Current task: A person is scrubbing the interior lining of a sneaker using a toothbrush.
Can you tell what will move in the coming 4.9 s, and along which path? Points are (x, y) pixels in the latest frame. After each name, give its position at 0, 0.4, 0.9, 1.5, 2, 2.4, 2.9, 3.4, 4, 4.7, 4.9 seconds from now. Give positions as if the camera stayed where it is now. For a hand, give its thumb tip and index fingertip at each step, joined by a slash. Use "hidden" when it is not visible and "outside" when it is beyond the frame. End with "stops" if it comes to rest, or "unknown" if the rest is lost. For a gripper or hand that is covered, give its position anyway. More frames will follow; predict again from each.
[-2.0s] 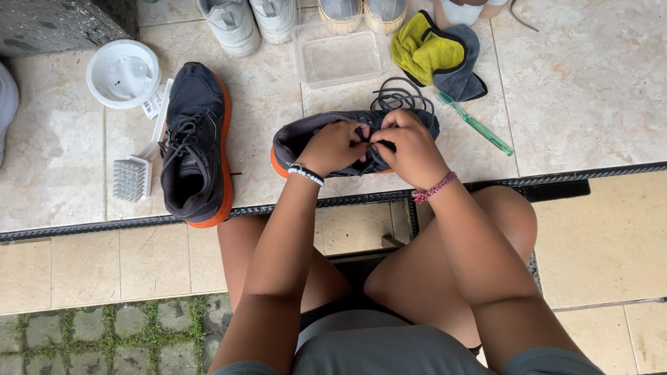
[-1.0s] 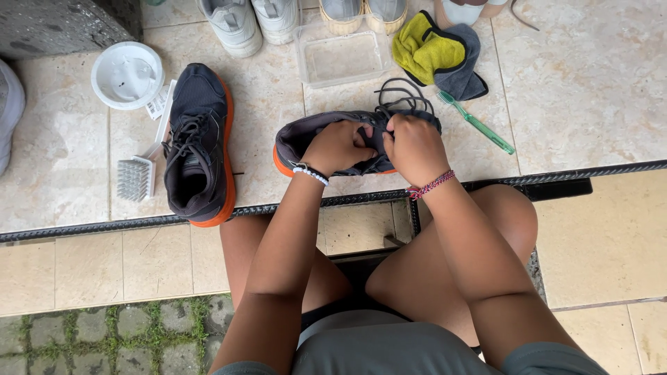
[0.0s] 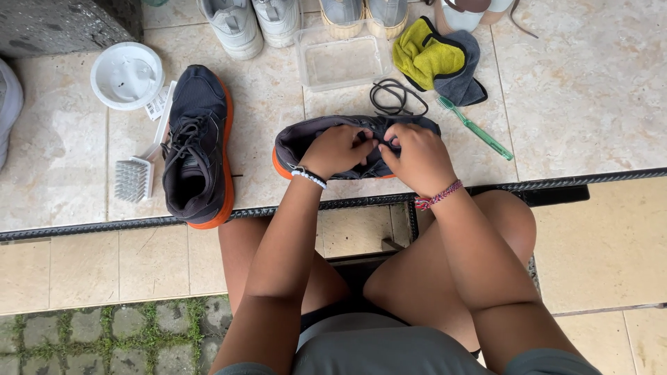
dark shoelace: (394, 104) (381, 108) (391, 110) stops
left hand: (374, 143)/(371, 134) (371, 128)/(371, 124) (373, 131)/(368, 129) (378, 132)/(367, 130) (375, 137)/(369, 136) (377, 136)/(370, 132) (379, 135)/(373, 131) (377, 132)/(370, 129) (378, 133)/(371, 130) (373, 164)/(373, 145) (374, 165)/(373, 147)
right hand: (383, 146)/(389, 139) (383, 145)/(386, 152) (382, 142)/(390, 129) (392, 141)/(391, 143) (415, 113)/(415, 115) (389, 142)/(392, 142) (406, 131)/(403, 143) (391, 140)/(403, 121) (403, 127)/(407, 140) (397, 150)/(393, 144) (395, 156)/(396, 150)

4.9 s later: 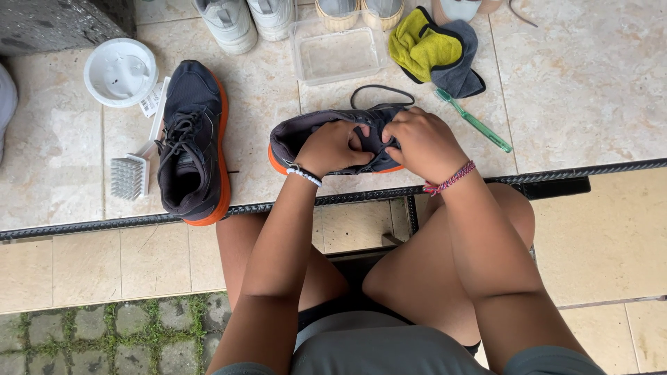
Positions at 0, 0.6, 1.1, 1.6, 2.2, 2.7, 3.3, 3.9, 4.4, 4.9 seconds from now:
dark shoelace: (385, 106) (392, 94) (389, 111) (391, 114) (390, 123) (390, 125) (405, 111) (384, 146) (376, 150) (400, 111)
right hand: (391, 148)/(391, 143) (400, 90)/(396, 88) (386, 159)/(389, 152) (383, 138)/(383, 148) (383, 158)/(386, 152) (388, 155)/(388, 149) (389, 118)/(393, 114) (383, 155)/(377, 139) (384, 150)/(380, 143) (390, 109)/(384, 110)

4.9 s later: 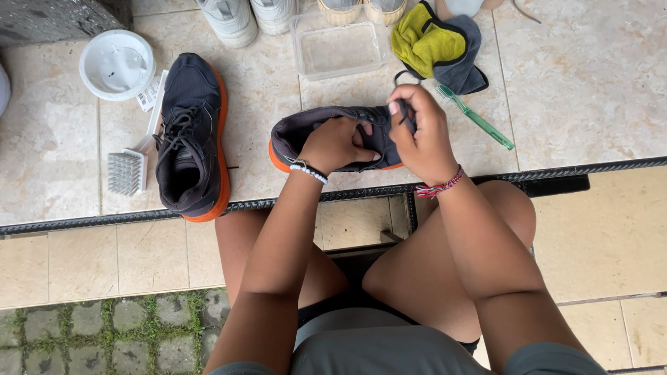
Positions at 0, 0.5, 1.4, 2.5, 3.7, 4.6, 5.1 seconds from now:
dark shoelace: (403, 106) (393, 145) (381, 134) (414, 77) (409, 69) stops
green toothbrush: (475, 117) (475, 117) (475, 117) (475, 117) (451, 86) (395, 111) (403, 113)
left hand: (373, 157)/(368, 138) (374, 155)/(370, 139) (374, 155)/(365, 132) (374, 153)/(368, 137) (349, 136)/(350, 128) (348, 126)/(360, 94) (366, 117)/(365, 114)
right hand: (395, 104)/(389, 105) (394, 147)/(394, 145) (382, 138)/(396, 149) (402, 88)/(403, 69) (448, 97)/(444, 89) (380, 124)/(381, 116) (371, 135)/(391, 125)

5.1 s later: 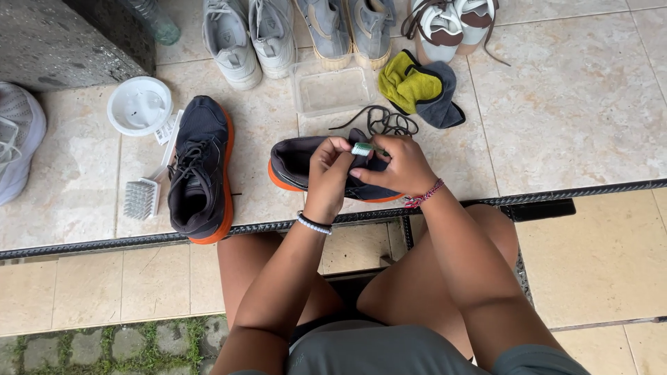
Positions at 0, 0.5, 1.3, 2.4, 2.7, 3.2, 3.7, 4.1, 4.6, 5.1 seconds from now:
green toothbrush: (375, 151) (380, 157) (412, 144) (367, 131) (365, 108) (368, 95) (356, 99) (360, 98) (361, 101) (363, 108)
left hand: (352, 152)/(350, 150) (351, 145)/(364, 161) (327, 115)/(356, 108) (330, 136)/(346, 125) (308, 131)/(341, 132) (329, 155)/(349, 134) (337, 152)/(344, 137) (333, 158)/(349, 132) (332, 145)/(349, 128) (322, 138)/(348, 125)
right hand: (355, 168)/(373, 159) (375, 162)/(377, 164) (395, 140)/(395, 146) (364, 130)/(361, 142) (376, 125)/(368, 107) (385, 117)/(380, 100) (373, 109)/(363, 103) (375, 114)/(367, 103) (380, 116)/(368, 103) (386, 125)/(375, 111)

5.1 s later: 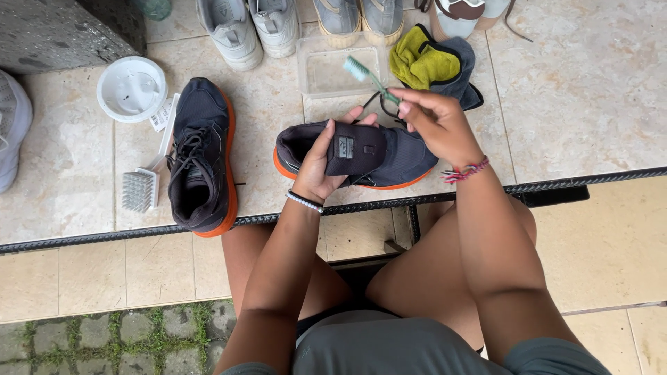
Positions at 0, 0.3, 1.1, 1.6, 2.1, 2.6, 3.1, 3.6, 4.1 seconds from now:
green toothbrush: (382, 91) (367, 144) (371, 142) (364, 161) (373, 129) (368, 145) (378, 97) (374, 81) (384, 85)
left hand: (333, 123)/(361, 109) (330, 124)/(359, 106) (329, 116)/(361, 102) (327, 120)/(359, 105) (326, 118)/(360, 104) (323, 117)/(356, 103) (327, 117)/(359, 106) (350, 132)/(352, 122) (339, 121)/(358, 109)
right hand: (404, 109)/(392, 93) (384, 144)/(369, 138) (390, 142)/(379, 135) (379, 162)/(368, 157) (389, 135)/(384, 128) (378, 150)/(372, 142) (393, 107)/(393, 91) (386, 91)/(383, 90) (402, 97)/(392, 76)

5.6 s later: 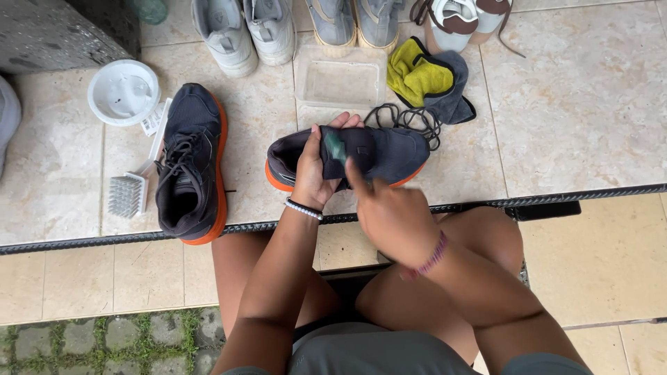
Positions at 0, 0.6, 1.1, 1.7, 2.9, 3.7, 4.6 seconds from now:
green toothbrush: (347, 162) (340, 167) (355, 170) (346, 158) (346, 156) stops
left hand: (317, 126)/(348, 115) (318, 126)/(349, 113) (338, 141)/(346, 115) (335, 136)/(345, 113) (337, 142)/(338, 119) (331, 136)/(335, 111) (325, 133)/(336, 110)
right hand: (369, 200)/(348, 163) (365, 207)/(341, 168) (370, 193)/(349, 156) (357, 184)/(343, 144) (351, 180)/(342, 141) (347, 181)/(337, 140) (348, 184)/(337, 142)

